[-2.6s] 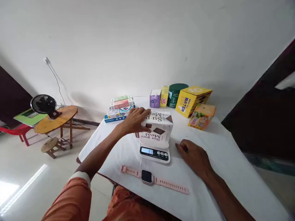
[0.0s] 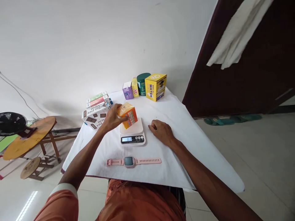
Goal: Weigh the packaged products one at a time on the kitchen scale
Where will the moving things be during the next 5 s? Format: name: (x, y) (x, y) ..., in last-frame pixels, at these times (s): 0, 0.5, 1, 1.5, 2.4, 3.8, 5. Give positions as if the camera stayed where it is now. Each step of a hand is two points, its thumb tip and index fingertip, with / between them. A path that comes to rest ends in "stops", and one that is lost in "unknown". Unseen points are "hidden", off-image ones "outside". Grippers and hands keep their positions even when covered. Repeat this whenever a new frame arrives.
orange wrapped pack: (128, 115) (126, 118) (128, 118) (98, 130) (95, 125) (94, 123) (92, 123)
yellow WATER box: (156, 87) (156, 87) (156, 87) (156, 87) (156, 87) hidden (129, 115)
left hand: (128, 117)/(123, 108) (128, 124)/(120, 106) (131, 122)/(123, 113) (100, 132)/(92, 126) (97, 127)/(90, 122) (95, 129)/(88, 122) (109, 132)/(111, 130)

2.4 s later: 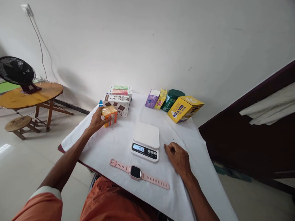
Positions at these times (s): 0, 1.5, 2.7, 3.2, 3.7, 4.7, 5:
yellow WATER box: (184, 109) hidden (154, 124) (154, 123) (127, 111) (122, 111) (122, 111)
left hand: (111, 118)/(106, 110) (106, 119)/(102, 108) (122, 130)/(124, 127) (122, 129)/(122, 130) (107, 115)/(103, 122) (125, 131)/(121, 136) (124, 131)/(121, 136)

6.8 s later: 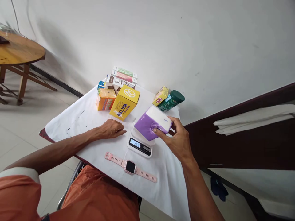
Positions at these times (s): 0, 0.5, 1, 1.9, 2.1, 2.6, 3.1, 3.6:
purple tissue pack: (153, 123) (98, 108) stops
green canister: (171, 101) (171, 101) (171, 101) (173, 98) (176, 105) (161, 121) (158, 121) (157, 120)
left hand: (126, 130)/(118, 133) (126, 130)/(123, 130) (123, 133)/(116, 134) stops
right hand: (152, 128)/(161, 118) (101, 113)/(106, 100) (125, 107)/(128, 105) (170, 96)/(186, 95) (175, 101)/(192, 99) (161, 123)/(175, 108) (172, 127)/(187, 107) (156, 122)/(171, 108)

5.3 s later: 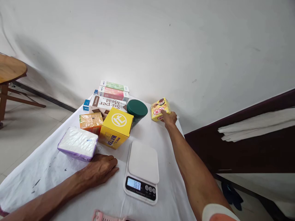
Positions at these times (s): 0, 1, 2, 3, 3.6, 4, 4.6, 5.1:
purple tissue pack: (78, 144) (78, 144) (78, 144) (78, 144) (78, 144) (78, 144) (76, 150) (159, 165)
slim yellow snack box: (160, 110) (158, 169) (162, 165) (160, 114) (134, 95) stops
left hand: (117, 168)/(111, 171) (116, 166)/(108, 170) (160, 179)/(145, 179) (115, 191)/(107, 198) (116, 188)/(109, 195) (105, 181)/(103, 182) (85, 155)/(58, 139) (166, 175)/(162, 152)
right hand: (161, 112)/(166, 113) (196, 186)/(179, 155) (189, 175)/(171, 171) (162, 121)/(167, 121) (136, 112)/(139, 110) (148, 129)/(151, 127) (167, 164)/(163, 165) (169, 163)/(166, 166)

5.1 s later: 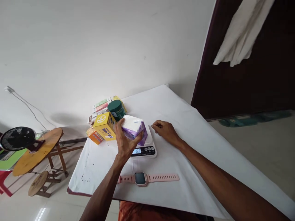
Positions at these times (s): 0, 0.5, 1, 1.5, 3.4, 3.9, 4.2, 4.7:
yellow WATER box: (106, 126) (106, 126) (106, 126) (106, 126) (106, 126) (106, 125) (107, 125) (130, 125)
purple tissue pack: (135, 129) (133, 127) (133, 127) (133, 127) (149, 95) stops
left hand: (139, 132)/(124, 120) (131, 138)/(115, 125) (118, 150)/(115, 145) (119, 151)/(117, 148) (122, 151)/(123, 149) (112, 128)/(95, 119) (110, 127)/(94, 118) (131, 127)/(117, 113)
right hand: (152, 126)/(153, 129) (152, 126)/(154, 129) (153, 120)/(154, 123) (137, 136)/(140, 122) (148, 102)/(154, 96) (151, 111)/(157, 107) (157, 123)/(160, 120) (159, 123)/(161, 120)

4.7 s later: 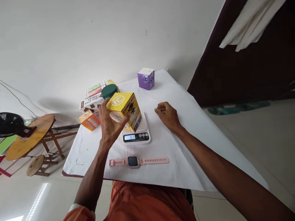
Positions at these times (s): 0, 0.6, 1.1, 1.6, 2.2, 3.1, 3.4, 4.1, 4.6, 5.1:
yellow WATER box: (125, 111) (129, 108) (132, 95) (139, 81) (137, 77) (142, 74) stops
green canister: (110, 93) (110, 93) (110, 93) (110, 93) (110, 93) (115, 94) (120, 91) (132, 107) (132, 107) (157, 82)
left hand: (126, 113)/(111, 98) (136, 115)/(109, 93) (130, 97)/(115, 84) (138, 85)/(127, 74) (138, 81)/(126, 69) (119, 89)/(105, 81) (123, 89)/(108, 74) (136, 108)/(122, 88) (137, 110)/(125, 90) (162, 80)/(151, 67)

